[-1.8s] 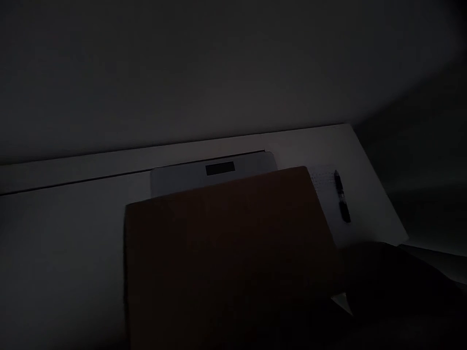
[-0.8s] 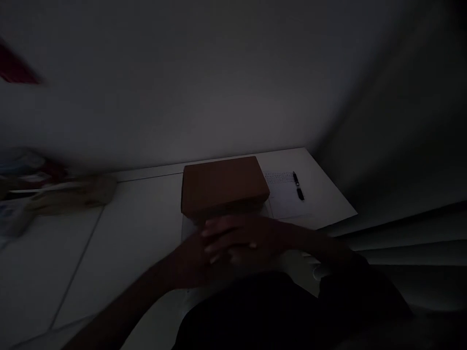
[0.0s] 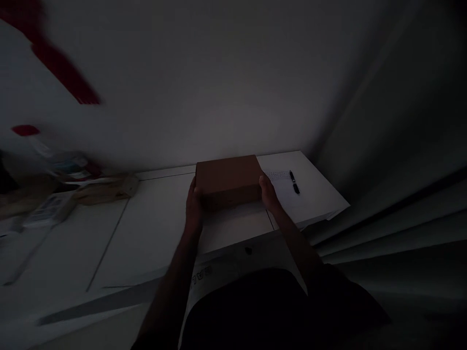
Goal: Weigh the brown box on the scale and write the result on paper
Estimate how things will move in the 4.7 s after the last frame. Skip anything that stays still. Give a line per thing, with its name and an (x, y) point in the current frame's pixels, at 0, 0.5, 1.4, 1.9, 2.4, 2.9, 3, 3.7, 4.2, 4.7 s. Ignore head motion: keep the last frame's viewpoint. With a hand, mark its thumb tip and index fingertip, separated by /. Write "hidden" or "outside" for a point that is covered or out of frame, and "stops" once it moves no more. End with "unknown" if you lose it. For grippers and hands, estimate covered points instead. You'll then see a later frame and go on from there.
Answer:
brown cardboard box: (228, 182) (226, 184) (131, 209) (132, 216) (132, 215) (181, 204) stops
black pen: (294, 182) (294, 182) (294, 182) (294, 182) (294, 182) (294, 182) (294, 182) (294, 183) (298, 175) (308, 168)
right hand: (262, 177)/(255, 171) (255, 179)/(250, 171) (162, 189)/(162, 183) (157, 197)/(158, 189) (161, 199)/(170, 183) (209, 184)/(208, 189) (225, 187)/(225, 191) (290, 178)/(295, 177) (296, 172)/(294, 170) (298, 162)/(296, 170)

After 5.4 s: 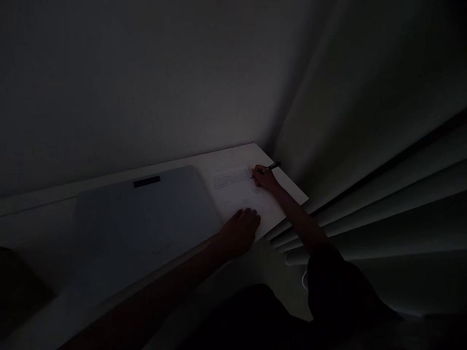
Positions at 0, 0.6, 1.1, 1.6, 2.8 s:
black pen: (267, 169) (266, 169) (266, 170) (270, 170) (255, 186)
right hand: (253, 170)/(256, 176) (253, 171)/(256, 176) (254, 171)/(256, 176) (254, 165)/(258, 172) (250, 172)/(246, 173)

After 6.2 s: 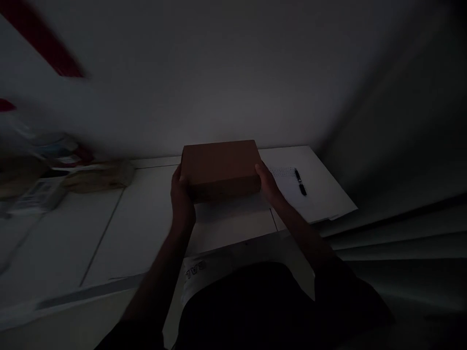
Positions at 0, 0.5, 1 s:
brown cardboard box: (221, 170) (231, 174) (231, 175)
left hand: (183, 175)/(185, 163) (198, 178)/(197, 166) (195, 181)/(193, 169)
right hand: (256, 162)/(248, 157) (264, 167)/(257, 160) (266, 169)/(258, 163)

